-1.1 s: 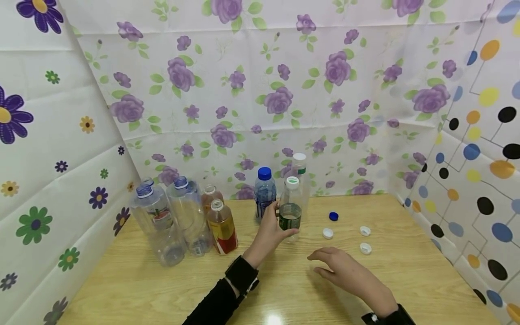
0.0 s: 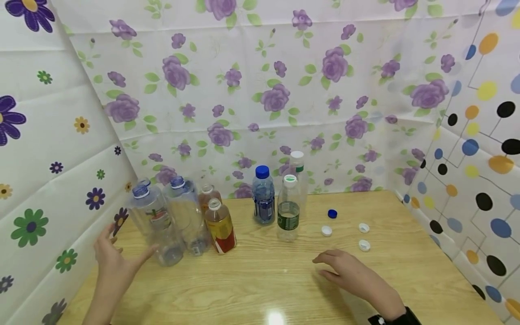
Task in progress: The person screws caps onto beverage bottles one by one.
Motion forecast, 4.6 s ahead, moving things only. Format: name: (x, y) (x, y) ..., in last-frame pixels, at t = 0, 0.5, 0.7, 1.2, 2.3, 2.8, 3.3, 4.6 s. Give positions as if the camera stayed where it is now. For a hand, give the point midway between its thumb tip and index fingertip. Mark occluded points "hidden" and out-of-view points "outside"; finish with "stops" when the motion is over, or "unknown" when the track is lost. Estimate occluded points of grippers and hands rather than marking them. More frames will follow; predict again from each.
large clear plastic bottle: (158, 229) (158, 229) (158, 229) (154, 229) (239, 230) (273, 233) stops
left hand: (137, 231) (151, 222) (151, 221) (151, 222) (237, 220) (269, 222) (271, 226) (272, 227)
right hand: (311, 266) (326, 256) (327, 256) (327, 255) (325, 257) (323, 257) (325, 254) (321, 253)

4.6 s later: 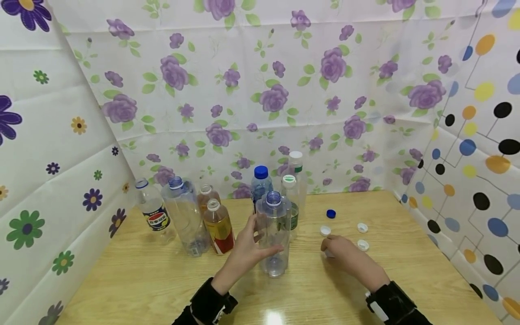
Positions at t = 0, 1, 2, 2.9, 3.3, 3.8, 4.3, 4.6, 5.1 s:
white bottle cap: (329, 253) (283, 208) (271, 191) (270, 195) stops
right hand: (320, 253) (276, 210) (269, 198) (270, 199) (268, 197) (268, 200) (265, 199) (264, 200) (269, 202)

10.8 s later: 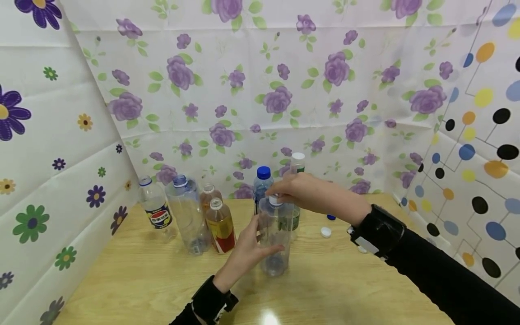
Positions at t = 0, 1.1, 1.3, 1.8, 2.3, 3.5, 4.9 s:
large clear plastic bottle: (275, 235) (261, 215) (261, 213) (261, 211) stops
white bottle cap: (275, 200) (258, 178) stops
Pepsi bottle: (158, 212) (158, 212) (158, 212) (158, 212) (158, 212) (158, 212) (152, 223)
left hand: (272, 226) (257, 207) (258, 205) (256, 204) (244, 220) (143, 198) (155, 212)
right hand: (270, 198) (297, 236) (298, 242) (299, 248) (301, 251) (307, 257) (303, 257)

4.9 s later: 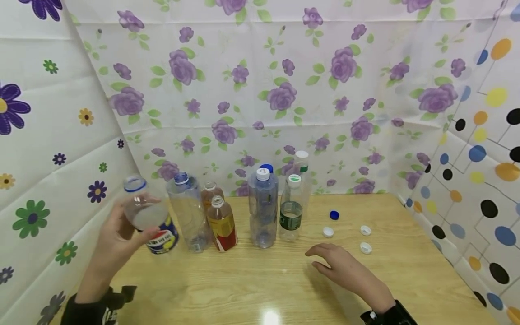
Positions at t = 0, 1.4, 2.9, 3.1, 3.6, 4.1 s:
Pepsi bottle: (152, 221) (282, 239) stops
left hand: (155, 210) (281, 230) (284, 229) stops
right hand: (305, 258) (302, 256) (324, 213) (322, 216) (323, 216) (324, 204)

